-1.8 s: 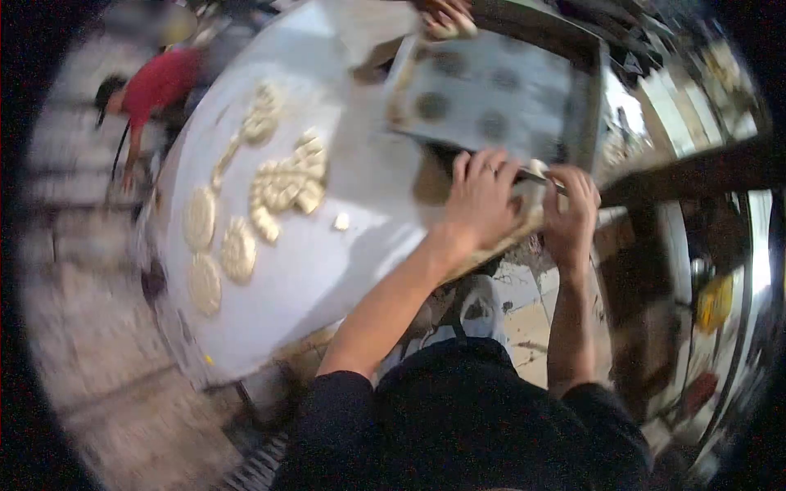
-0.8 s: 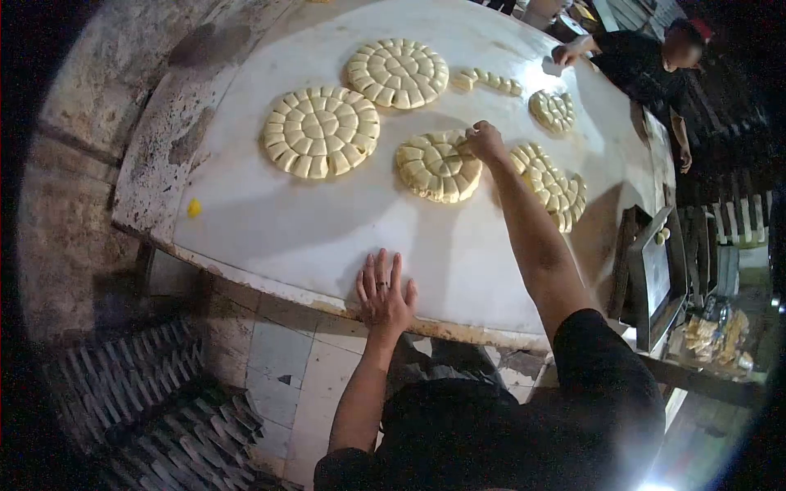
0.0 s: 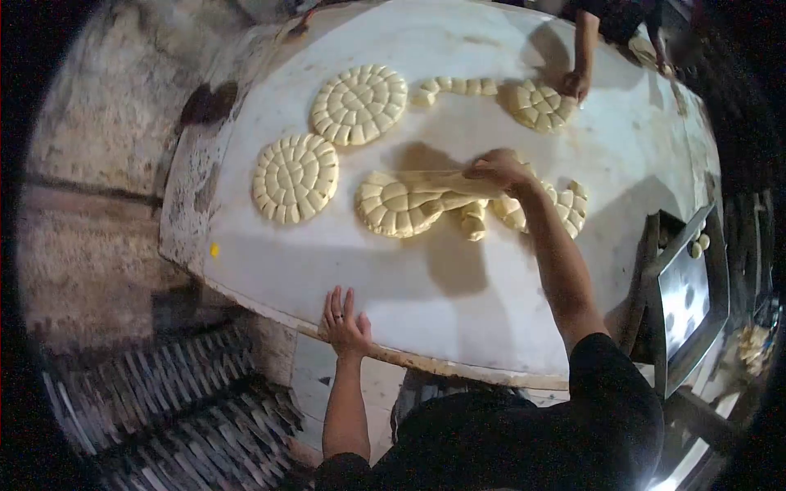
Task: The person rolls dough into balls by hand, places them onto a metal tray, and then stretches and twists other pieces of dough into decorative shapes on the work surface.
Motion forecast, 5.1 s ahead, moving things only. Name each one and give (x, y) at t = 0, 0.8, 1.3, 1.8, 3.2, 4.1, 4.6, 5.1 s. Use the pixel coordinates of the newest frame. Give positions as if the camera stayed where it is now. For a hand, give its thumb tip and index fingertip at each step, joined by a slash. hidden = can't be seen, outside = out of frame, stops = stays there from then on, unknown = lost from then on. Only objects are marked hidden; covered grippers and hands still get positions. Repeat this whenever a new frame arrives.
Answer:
dough ball: (485, 179) (605, 403) (346, 396) (347, 399) (568, 315) (578, 327) (551, 364) (593, 388)
dough ball: hidden hidden hidden hidden (510, 305) (451, 303) (423, 353) (477, 377)
left hand: (361, 316)/(350, 289) (362, 314)/(347, 295) (332, 397)/(340, 379) (332, 383)/(351, 378) (525, 307)/(523, 302) (470, 304)/(463, 299) (431, 357)/(432, 350) (479, 378)/(483, 369)
right hand: (468, 181)/(472, 178) (629, 413)/(627, 398) (332, 406)/(347, 392) (331, 413)/(336, 389) (560, 313)/(565, 306) (566, 324)/(578, 316) (543, 355)/(551, 353) (602, 387)/(595, 378)

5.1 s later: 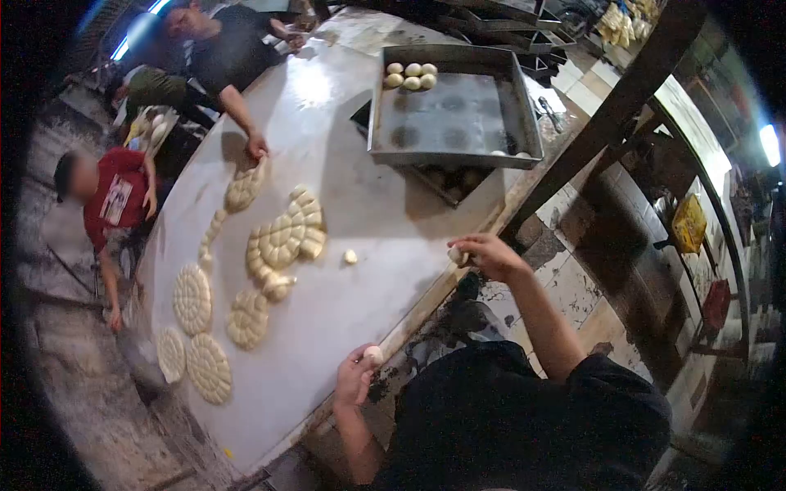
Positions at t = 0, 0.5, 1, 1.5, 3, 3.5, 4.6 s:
dough ball: (458, 254) (471, 148) (471, 155) hidden hidden hidden hidden
dough ball: (372, 356) (453, 131) (451, 147) hidden hidden hidden hidden
dough ball: hidden hidden hidden hidden (409, 303) (459, 218) (396, 321)
left hand: (369, 355)/(373, 346) (456, 141)/(448, 136) (449, 157)/(438, 151) (333, 337)/(322, 326) (388, 339)/(374, 336) (442, 306)/(455, 316) (355, 361)/(347, 360)
right hand: (458, 244)/(451, 247) (467, 145)/(465, 142) (475, 149)/(474, 154) (389, 249)/(389, 245) (423, 313)/(424, 305) (462, 221)/(455, 224) (389, 328)/(387, 322)

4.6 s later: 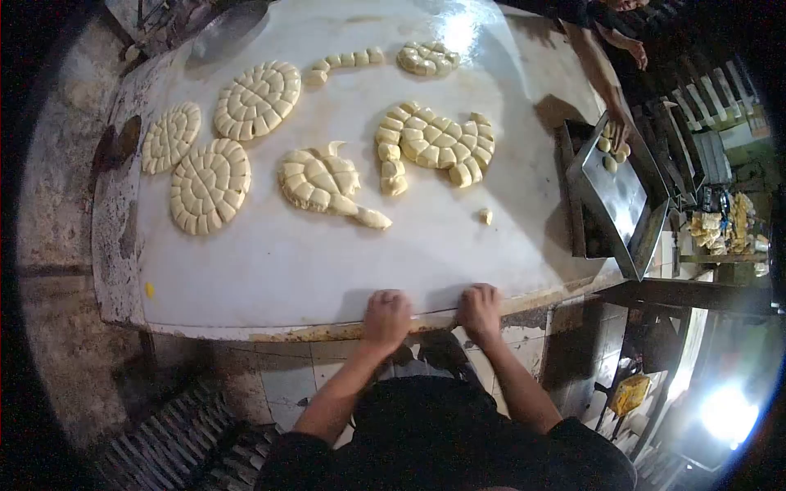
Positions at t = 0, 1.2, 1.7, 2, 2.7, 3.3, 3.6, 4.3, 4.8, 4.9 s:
dough ball: (476, 301) (508, 238) (513, 256) (524, 280) (526, 280) (594, 196) stops
dough ball: (388, 307) (439, 258) (452, 281) (427, 294) (513, 261) (580, 174) stops
dough ball: hidden hidden hidden hidden hidden hidden hidden (362, 213) (347, 221) (362, 240)
dough ball: hidden hidden hidden hidden hidden hidden hidden hidden (339, 214) (354, 237)
left hand: (404, 305)/(400, 300) (457, 251)/(452, 249) (469, 283)/(467, 277) (442, 306)/(442, 292) (415, 301)/(407, 289) (448, 283)/(423, 273) (452, 285)/(427, 276) (336, 230)/(338, 226) (341, 200)/(351, 205) (358, 225)/(370, 232)
right hand: (464, 301)/(466, 294) (502, 242)/(503, 235) (504, 254)/(508, 248) (517, 280)/(519, 269) (525, 270)/(516, 262) (596, 186)/(593, 188) (596, 183)/(595, 184) (358, 227)/(361, 202) (343, 222)/(350, 213) (360, 243)/(364, 235)

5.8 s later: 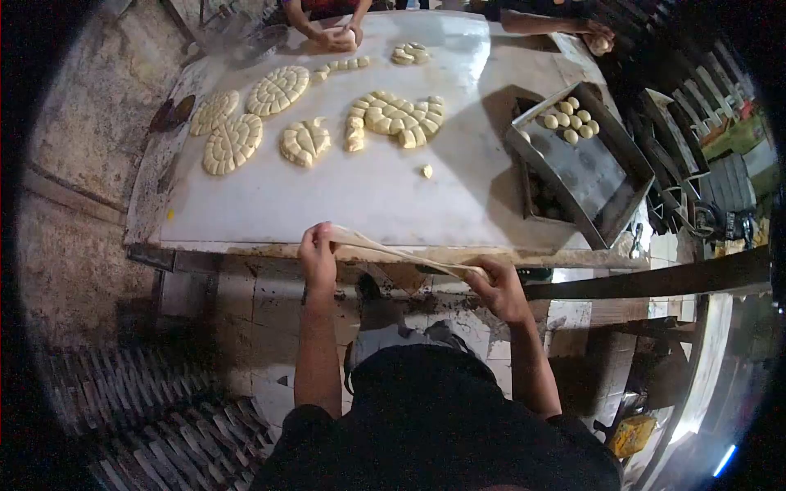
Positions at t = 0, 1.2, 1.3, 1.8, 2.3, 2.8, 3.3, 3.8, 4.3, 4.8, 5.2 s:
small dough scrap: (426, 171) (426, 171) (426, 171) (426, 171) (426, 171) (433, 180) (418, 169) (402, 158) (385, 146) (391, 155) (391, 155)
dough ball: (476, 273) (426, 187) (420, 213) (450, 209) (465, 210) (448, 230) (298, 242) (302, 246) (394, 248) (480, 199) (470, 216)
dough ball: (327, 232) (346, 191) (341, 217) (361, 211) (367, 223) (361, 224) (355, 225) (355, 225) (355, 225) (343, 198) (348, 226)
left hand: (322, 225)/(327, 223) (366, 194)/(363, 192) (361, 224)/(360, 220) (375, 211)/(375, 208) (378, 222)/(376, 221) (433, 184)/(433, 173) (303, 226)/(308, 215) (298, 225)/(307, 210) (382, 149)/(383, 146) (354, 194)/(352, 191) (360, 221)/(358, 217)
right hand: (467, 273)/(463, 271) (422, 192)/(426, 187) (415, 216)/(416, 210) (441, 216)/(440, 209) (452, 217)/(454, 207) (446, 231)/(450, 229) (292, 251)/(297, 220) (297, 247)/(301, 249) (394, 242)/(394, 245) (466, 206)/(472, 194) (461, 227)/(459, 216)

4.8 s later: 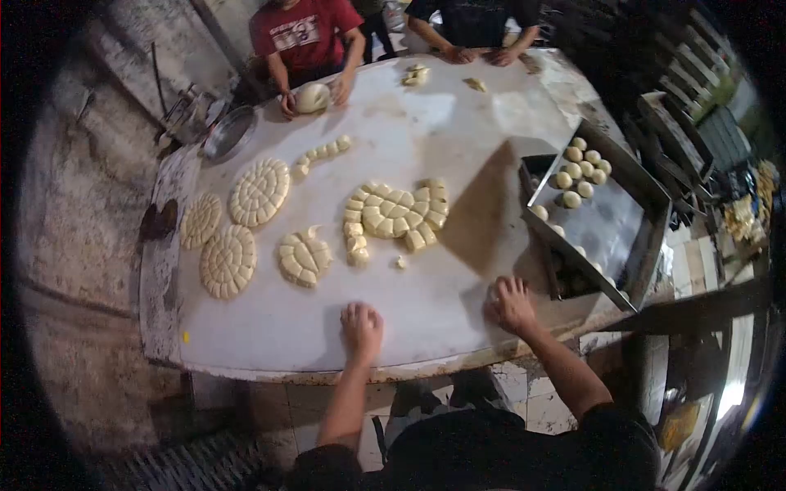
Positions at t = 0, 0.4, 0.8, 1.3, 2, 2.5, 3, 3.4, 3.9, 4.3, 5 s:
dough ball: (505, 296) (496, 313) (481, 331) (473, 339) (492, 357) (576, 212) (574, 213) (561, 219) hidden hidden hidden
dough ball: (361, 319) (374, 347) (392, 344) (373, 347) (379, 341) (566, 224) (547, 196) (547, 196) hidden hidden hidden
stretchy dough piece: hidden hidden hidden hidden hidden hidden hidden hidden (320, 283) (305, 274) (427, 406)
left hand: (372, 314)/(369, 312) (385, 341)/(382, 338) (407, 340)/(401, 335) (388, 350)/(386, 347) (379, 335)/(383, 332) (574, 231)/(578, 216) (549, 216)/(555, 200) (333, 342)/(323, 326) (288, 287)/(277, 284) (302, 275)/(285, 275) (417, 404)/(421, 401)
right hand: (491, 303)/(495, 288) (488, 322)/(485, 313) (472, 335)/(471, 327) (464, 334)/(467, 327) (495, 349)/(490, 345) (568, 218)/(571, 210) (567, 228)/(568, 219) (400, 307)/(404, 294) (314, 282)/(323, 281) (303, 274)/(315, 270) (446, 412)/(443, 404)

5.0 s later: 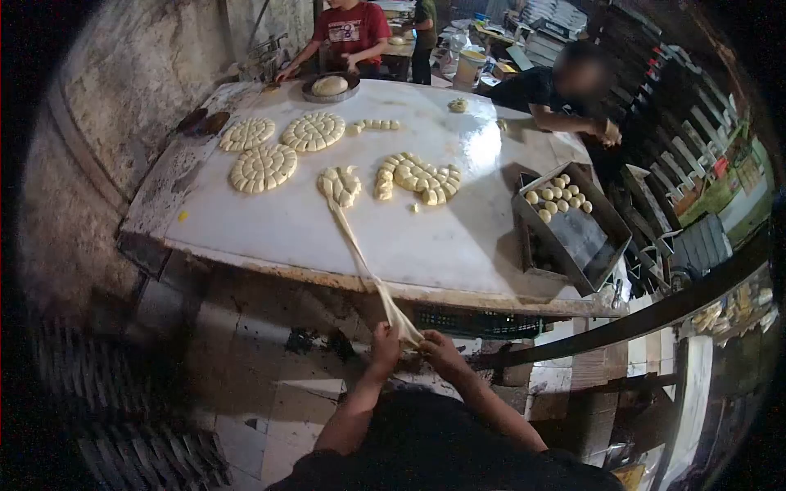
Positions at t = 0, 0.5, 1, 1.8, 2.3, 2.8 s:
stretchy dough piece: (403, 329) (406, 329) (313, 292) (453, 216) (371, 278) (379, 261)
left hand: (397, 318)/(398, 322) (391, 323)/(399, 332) (308, 286)/(314, 306) (304, 214)/(312, 226) (358, 266)/(365, 269) (299, 255)/(315, 258)
right hand: (418, 342)/(416, 336) (407, 321)/(413, 323) (310, 289)/(315, 288) (475, 203)/(463, 204) (380, 279)/(383, 288) (375, 260)/(380, 267)

